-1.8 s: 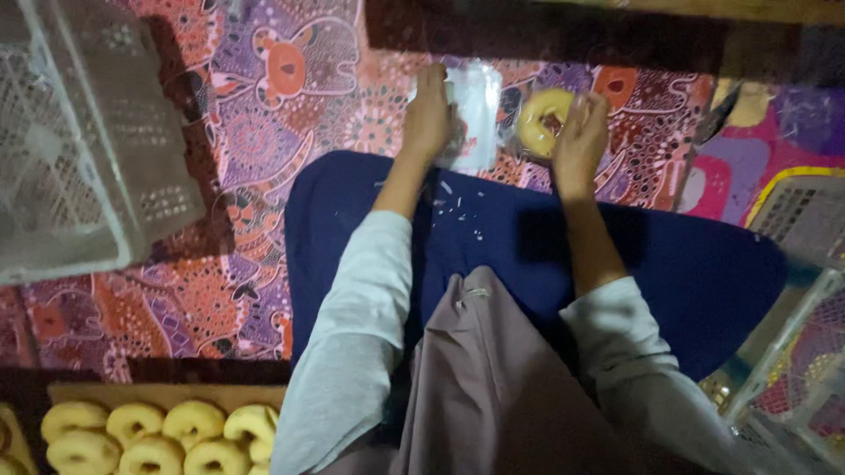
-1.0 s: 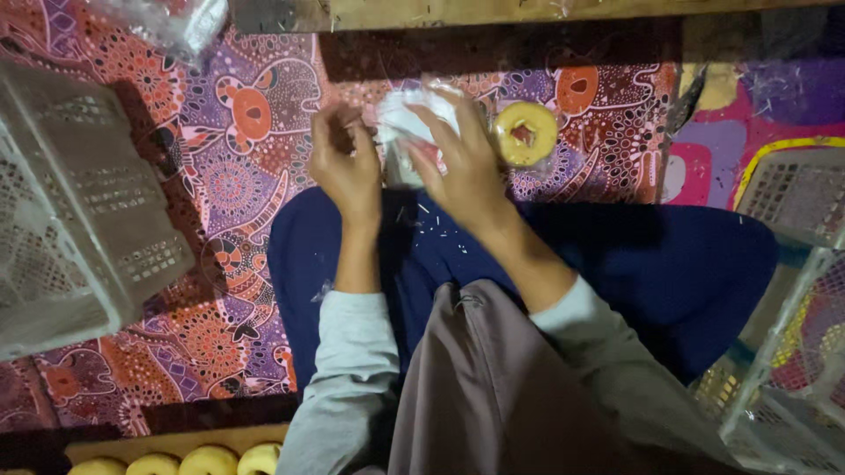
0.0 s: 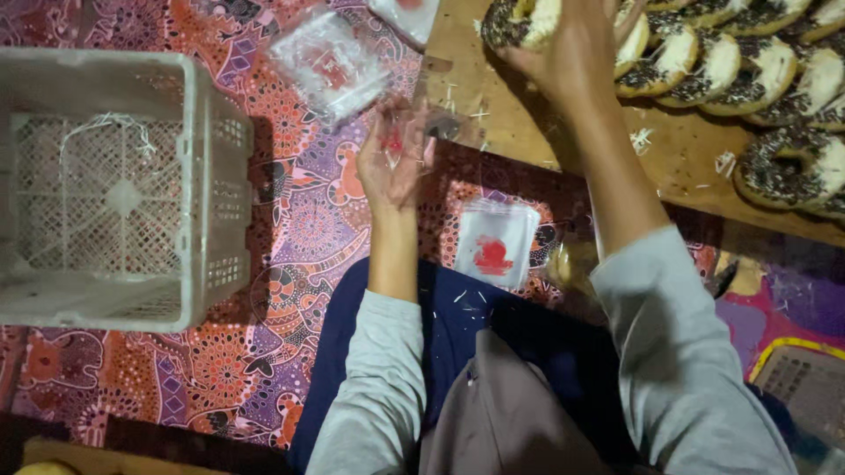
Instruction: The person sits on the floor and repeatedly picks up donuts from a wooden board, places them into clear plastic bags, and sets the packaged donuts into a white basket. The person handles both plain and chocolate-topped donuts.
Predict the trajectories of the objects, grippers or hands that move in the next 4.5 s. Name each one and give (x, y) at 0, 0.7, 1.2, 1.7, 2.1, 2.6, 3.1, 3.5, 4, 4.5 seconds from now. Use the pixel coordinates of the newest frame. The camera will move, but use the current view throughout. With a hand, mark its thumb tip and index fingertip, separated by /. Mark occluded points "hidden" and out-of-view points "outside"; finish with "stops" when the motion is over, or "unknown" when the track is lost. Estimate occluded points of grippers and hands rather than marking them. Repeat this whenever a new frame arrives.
chocolate and cheese donut: (519, 22) (476, 169) (490, 237) (393, 407) (403, 397) (393, 381) (392, 377) (401, 368) (577, 299) (571, 289)
clear plastic bag with red logo: (400, 142) (467, 148) (484, 218) (403, 373) (410, 381) (396, 365) (393, 359) (404, 353) (567, 292) (558, 279)
left hand: (373, 118)/(381, 106) (468, 197)/(469, 155) (510, 336)/(498, 312) (357, 370)/(361, 356) (373, 379)/(376, 366) (322, 367)/(352, 336) (352, 401)/(356, 405) (370, 389)/(376, 403) (555, 287)/(545, 258) (558, 261)/(552, 262)
right hand: (498, 54)/outside (472, 213)/(511, 147) (479, 266)/(516, 203) (392, 413)/(390, 401) (398, 354)/(386, 336) (425, 362)/(409, 345) (439, 362)/(448, 370) (478, 338)/(492, 323) (593, 288)/(603, 273) (628, 310)/(619, 282)

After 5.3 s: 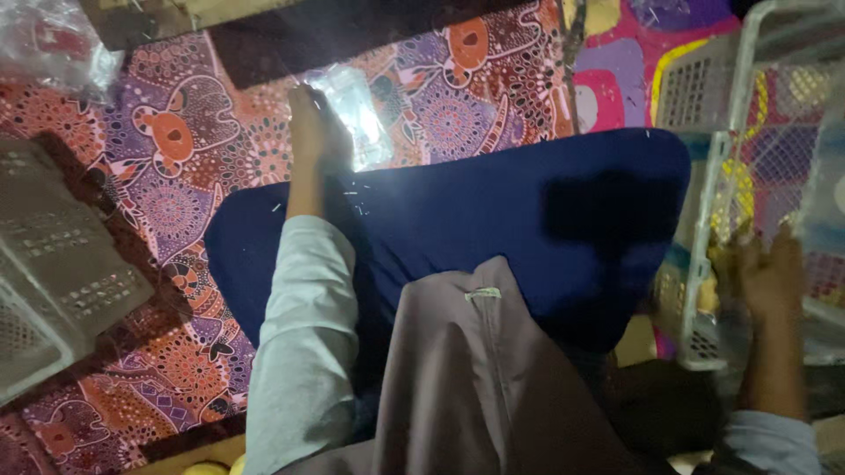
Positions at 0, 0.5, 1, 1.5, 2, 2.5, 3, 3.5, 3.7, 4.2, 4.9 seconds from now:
chocolate and cheese donut: hidden hidden hidden hidden outside (193, 62) (206, 116) (282, 275) (276, 274) (276, 251) (283, 231)
clear plastic bag with red logo: (351, 116) (349, 110) (318, 102) (230, 34) (188, 51) (183, 51) (219, 113) (288, 256) (284, 259) (282, 247) (289, 230)
left hand: (321, 102)/(314, 94) (336, 109)/(329, 103) (253, 68)/(235, 39) (162, 41)/(143, 5) (128, 55)/(123, 31) (107, 85)/(108, 34) (293, 168)/(223, 132) (227, 259)/(219, 249) (232, 258)/(233, 246) (238, 271)/(216, 264) (250, 264)/(260, 270)
right hand: (735, 245)/(766, 222) (358, 95)/(361, 64) (303, 68)/(294, 47) (235, 81)/(196, 31) outside (217, 105)/(187, 16) (242, 132)/(212, 80) (235, 269)/(238, 259) (226, 275)/(193, 273) (295, 253)/(277, 222) (308, 205)/(320, 208)

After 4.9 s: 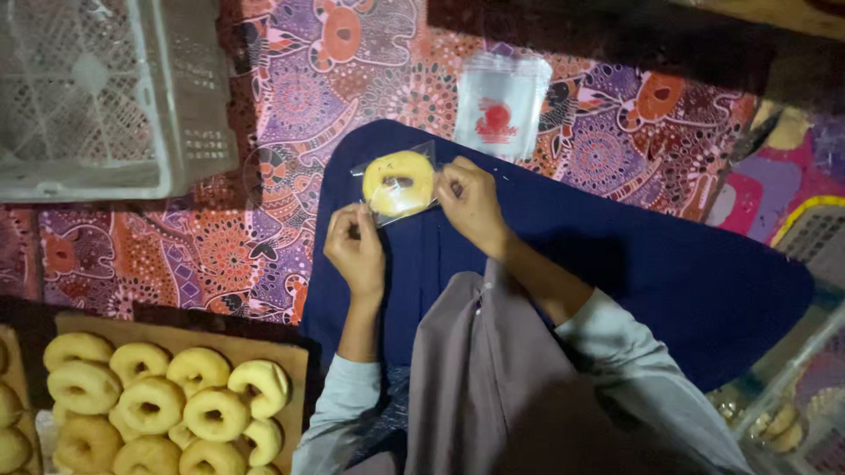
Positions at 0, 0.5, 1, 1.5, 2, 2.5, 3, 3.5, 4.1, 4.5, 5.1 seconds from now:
chocolate and cheese donut: (399, 183) (591, 125) (595, 135) (595, 135) (595, 135) (595, 135) (595, 135) (595, 135) (595, 135) (595, 135) hidden
clear plastic bag with red logo: (399, 183) (590, 126) (591, 135) (591, 135) (591, 135) (591, 135) (591, 135) (591, 135) (591, 135) (591, 135) hidden
chocolate and cheese donut: hidden hidden hidden hidden outside outside (416, 107) (384, 223) (399, 204) (381, 179) (578, 123)
clear plastic bag with red logo: hidden (509, 94) (502, 81) outside outside outside (412, 105) (383, 221) (399, 198) (383, 179) (575, 123)
left hand: (363, 202)/(368, 211) (497, 94)/(499, 62) (488, 40)/outside (502, 18)/outside outside outside (452, 172)/(436, 139) (354, 201)/(353, 188) (354, 216)/(348, 189) (343, 213)/(352, 224) (530, 127)/(526, 108)
right hand: (438, 172)/(447, 180) (611, 104)/(623, 90) (530, 48)/(525, 35) (512, 48)/outside outside outside (433, 139)/(436, 72) (369, 222)/(359, 196) (420, 208)/(409, 181) (434, 167)/(433, 175) (604, 118)/(606, 108)

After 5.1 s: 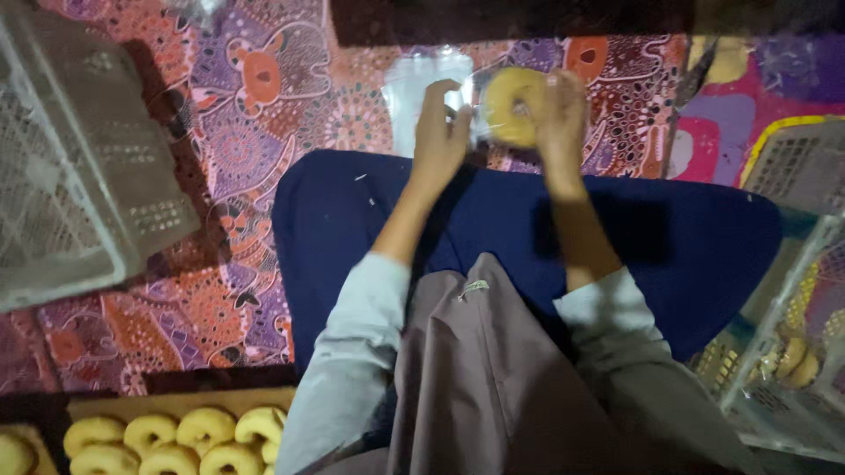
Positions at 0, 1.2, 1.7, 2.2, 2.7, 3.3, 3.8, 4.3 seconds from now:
chocolate and cheese donut: (516, 106) (551, 105) stops
clear plastic bag with red logo: (511, 107) (550, 107) stops
chocolate and cheese donut: outside outside outside outside outside (393, 95) (342, 242) (339, 236)
clear plastic bag with red logo: (425, 99) outside outside outside outside (391, 92) (360, 216) (362, 224)
left hand: (464, 122)/(456, 104) (461, 77)/(417, 21) outside outside outside (436, 152)/(411, 107) (303, 218)/(319, 208) (317, 216)/(320, 205)
right hand: (539, 95)/(540, 84) (458, 47)/outside outside outside (389, 14)/outside (427, 127)/(412, 49) (351, 234)/(350, 221) (335, 192)/(303, 167)

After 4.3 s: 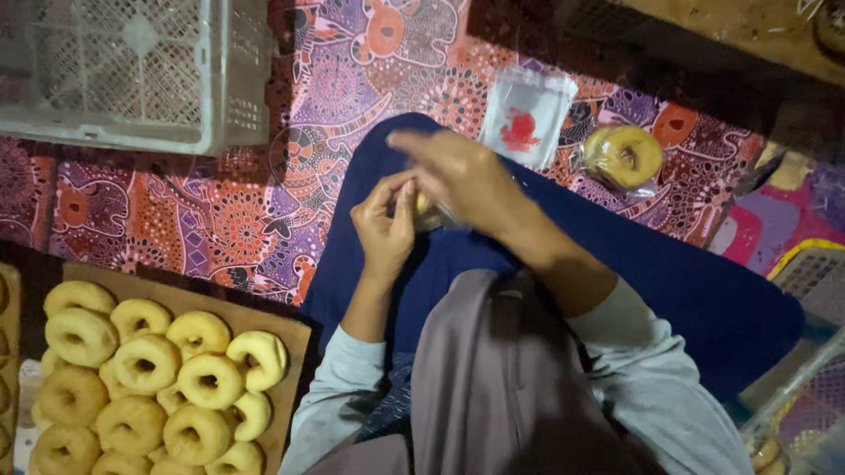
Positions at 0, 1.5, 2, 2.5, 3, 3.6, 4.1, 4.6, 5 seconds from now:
chocolate and cheese donut: (425, 207) (445, 195) (463, 221) (446, 209) (442, 210) (437, 201) (434, 190) (429, 196) (430, 189)
clear plastic bag with red logo: (430, 207) (449, 195) (464, 222) (449, 211) (444, 210) (441, 203) (431, 190) (432, 194) (427, 187)
left hand: (405, 183)/(409, 175) (402, 194)/(412, 197) (441, 225)/(439, 221) (415, 206)/(424, 207) (409, 194)/(421, 195) (402, 182)/(409, 183) (398, 216)/(397, 231) (395, 211)/(394, 234) (399, 213)/(400, 227)
right hand: (437, 166)/(422, 133) (514, 170)/(513, 156) (475, 226)/(469, 201) (468, 222)/(451, 208) (459, 202)/(441, 197) (471, 189)/(464, 177) (457, 190)/(474, 201) (487, 128)/(484, 123) (461, 182)/(489, 140)

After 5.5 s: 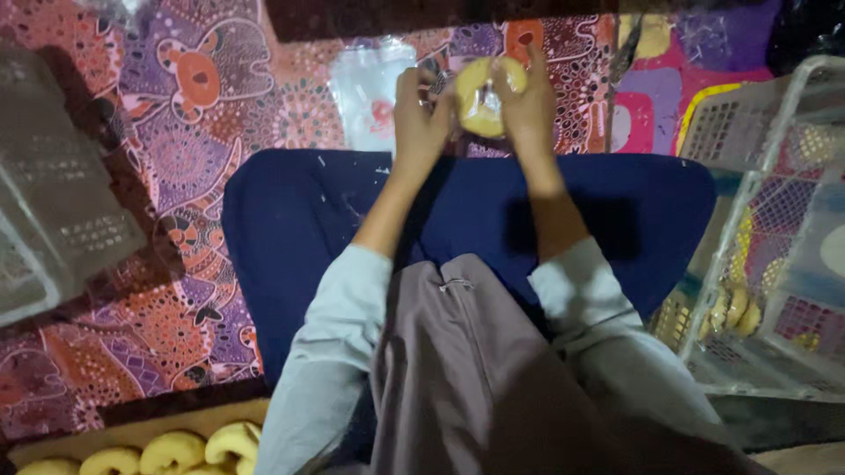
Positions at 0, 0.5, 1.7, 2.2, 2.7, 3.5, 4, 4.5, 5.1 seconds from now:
chocolate and cheese donut: (488, 96) (470, 97) (722, 277) (731, 301) (745, 303) (773, 307) stops
clear plastic bag with red logo: (486, 99) (470, 97) (722, 277) (731, 301) (745, 303) (773, 307) stops
clear plastic bag with red logo: (370, 99) (370, 99) (370, 99) (378, 73) (417, 86) (548, 112) (561, 75) (490, 77) (438, 77)
left hand: (447, 90)/(431, 82) (444, 89)/(441, 75) (348, 59)/(344, 62) (340, 53)/(338, 51) (384, 73)/(389, 64) (506, 65)/(504, 46) (500, 52)/(493, 50) (451, 62)/(449, 59) (363, 82)/(365, 74)
right hand: (490, 71)/(522, 49) (473, 75)/(472, 53) (693, 272)/(694, 268) (698, 325)/(706, 321) (736, 221)/(741, 215) (559, 92)/(555, 75) (739, 150)/(772, 154) outside (482, 54)/(508, 20)

